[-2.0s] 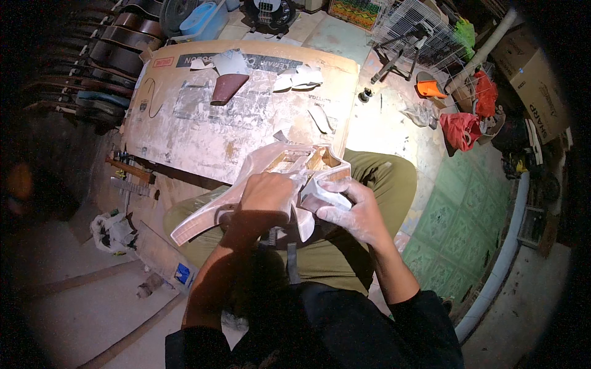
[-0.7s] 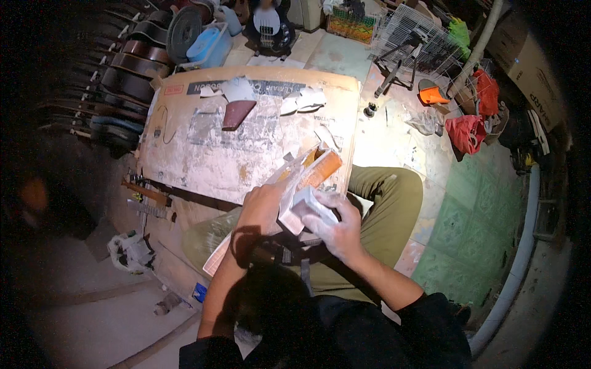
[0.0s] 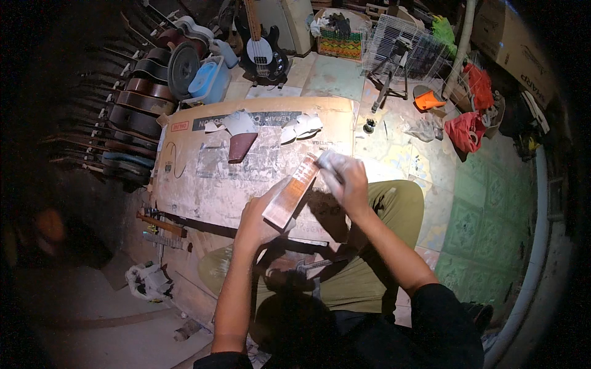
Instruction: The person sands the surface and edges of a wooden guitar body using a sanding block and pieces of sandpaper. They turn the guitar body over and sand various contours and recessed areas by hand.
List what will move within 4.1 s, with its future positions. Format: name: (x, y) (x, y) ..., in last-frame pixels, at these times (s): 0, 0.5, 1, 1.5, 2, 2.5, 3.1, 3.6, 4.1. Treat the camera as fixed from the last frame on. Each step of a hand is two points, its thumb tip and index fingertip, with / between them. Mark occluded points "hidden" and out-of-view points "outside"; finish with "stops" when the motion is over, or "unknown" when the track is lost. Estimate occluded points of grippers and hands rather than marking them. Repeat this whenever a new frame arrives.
wooden guitar body: (291, 198) (283, 192) (283, 197) (280, 199) (296, 200) (305, 203) (309, 206) stops
grey sanding block: (327, 162) (311, 174) (301, 194) (303, 197) (320, 178) (332, 180) (335, 165) (328, 170) (341, 149)
dusty sandpaper strip: (325, 161) (308, 174) (296, 194) (297, 197) (318, 178) (330, 179) (333, 164) (326, 169) (339, 148)
left hand: (290, 220)/(285, 183) (289, 214)/(282, 177) (294, 217)/(281, 181) (288, 217)/(278, 183) (302, 220)/(290, 183) (314, 217)/(303, 183) (304, 208)/(306, 183) (317, 210)/(306, 193) (309, 205)/(309, 190)
right hand: (320, 180)/(327, 167) (300, 189)/(310, 173) (293, 210)/(302, 194) (298, 206)/(306, 190) (319, 182)/(322, 169) (328, 185)/(333, 172) (336, 169)/(340, 158) (330, 172)/(334, 159) (336, 170)/(336, 157)

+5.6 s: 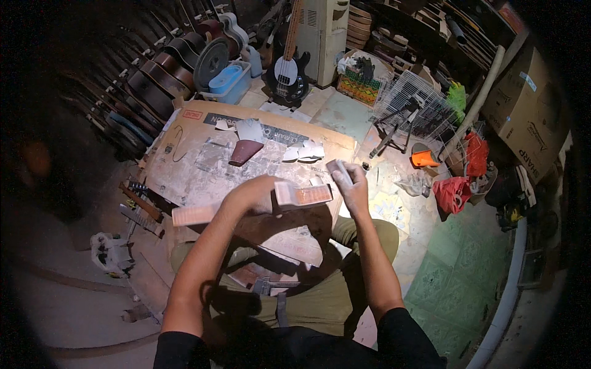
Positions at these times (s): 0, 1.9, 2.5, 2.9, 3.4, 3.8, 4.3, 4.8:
wooden guitar body: (277, 212) (273, 176) (299, 186) (290, 169) (278, 186) (277, 191) (259, 188) (253, 187)
grey sanding block: (338, 171) (318, 194) (367, 120) (322, 191) (307, 208) (314, 208) (328, 210) (325, 212)
dusty sandpaper strip: (334, 168) (316, 196) (366, 116) (321, 187) (307, 207) (312, 208) (326, 209) (324, 209)
left hand: (280, 214)/(287, 192) (276, 205)/(263, 185) (286, 222)/(284, 206) (279, 208)/(257, 182) (257, 201)/(244, 186) (258, 204)/(250, 183) (249, 193)/(233, 176) (243, 194)/(230, 177)
right hand: (335, 173)/(341, 166) (310, 203)/(321, 179) (359, 141)/(358, 114) (325, 192)/(322, 196) (301, 212)/(311, 205) (316, 207)/(325, 206) (333, 199)/(332, 209) (328, 206)/(335, 206)

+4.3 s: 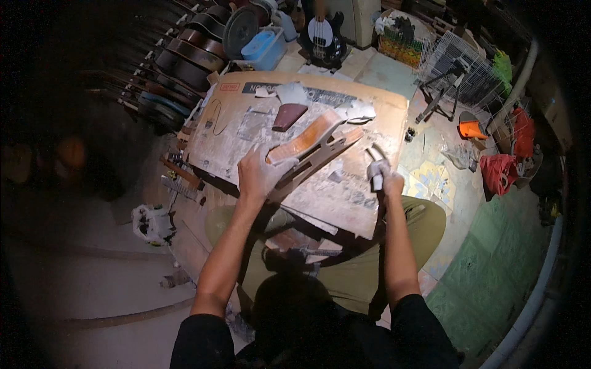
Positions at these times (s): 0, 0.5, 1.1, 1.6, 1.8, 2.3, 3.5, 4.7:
wooden guitar body: (305, 155) (299, 154) (307, 163) (307, 166) (305, 168) (306, 173) (312, 170) (303, 170)
grey sanding block: (377, 176) (374, 178) (370, 173) (348, 148) (335, 160) (365, 136) (341, 168) (351, 146)
dusty sandpaper strip: (375, 175) (373, 175) (368, 174) (348, 147) (335, 160) (364, 135) (341, 167) (351, 146)
left hand: (294, 160)/(277, 143) (288, 161)/(274, 144) (303, 173)/(286, 156) (312, 176)/(297, 158) (315, 177)/(299, 159) (312, 184)/(307, 165) (313, 184)/(299, 169) (306, 178)/(293, 162)
right hand: (382, 166)/(382, 175) (377, 173)/(384, 173) (366, 169)/(373, 166) (350, 163)/(343, 144) (348, 164)/(335, 148) (371, 154)/(353, 134) (358, 173)/(344, 160) (345, 176)/(331, 158)

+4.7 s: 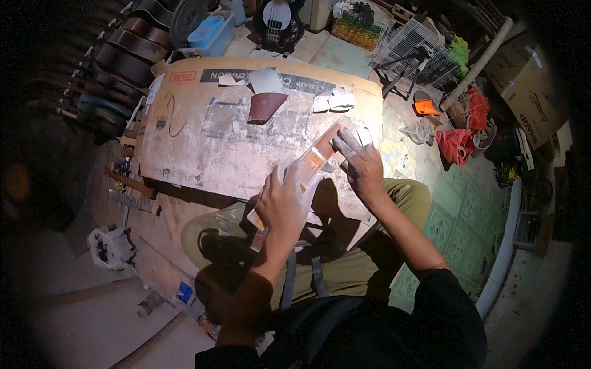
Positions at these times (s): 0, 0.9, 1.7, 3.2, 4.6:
grey sanding block: (349, 142) (349, 134) (340, 150) (353, 170) (353, 170)
dusty sandpaper strip: (346, 141) (347, 133) (339, 151) (315, 172) (316, 172)
left hand: (309, 181)/(295, 166) (312, 188)/(299, 172) (314, 192)/(304, 176) (307, 189)/(292, 162) (306, 192)/(279, 157)
right hand: (341, 172)/(328, 155) (348, 164)/(330, 150) (348, 167)/(328, 149) (331, 199)/(313, 175) (324, 204)/(309, 179)

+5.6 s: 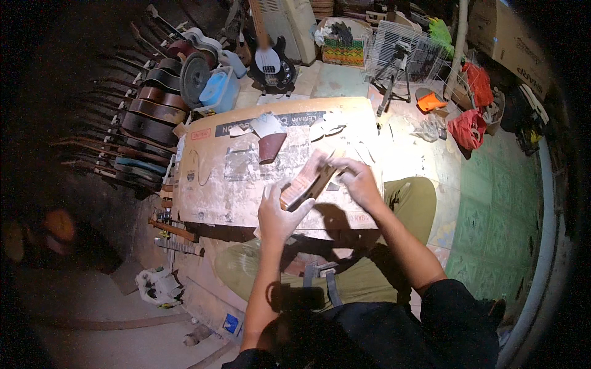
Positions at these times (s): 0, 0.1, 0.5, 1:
wooden guitar body: (307, 186) (311, 180) (314, 183) (297, 194)
grey sanding block: (357, 184) (357, 184) (352, 181) (330, 168)
dusty sandpaper strip: (327, 166) (300, 193) (297, 178) (297, 177)
left hand: (307, 201)/(286, 183) (309, 201)/(293, 181) (292, 179)/(288, 178) (283, 178)/(277, 177)
right hand: (341, 179)/(330, 166) (322, 197)/(314, 190) (352, 182)/(358, 174) (325, 188)/(331, 158)

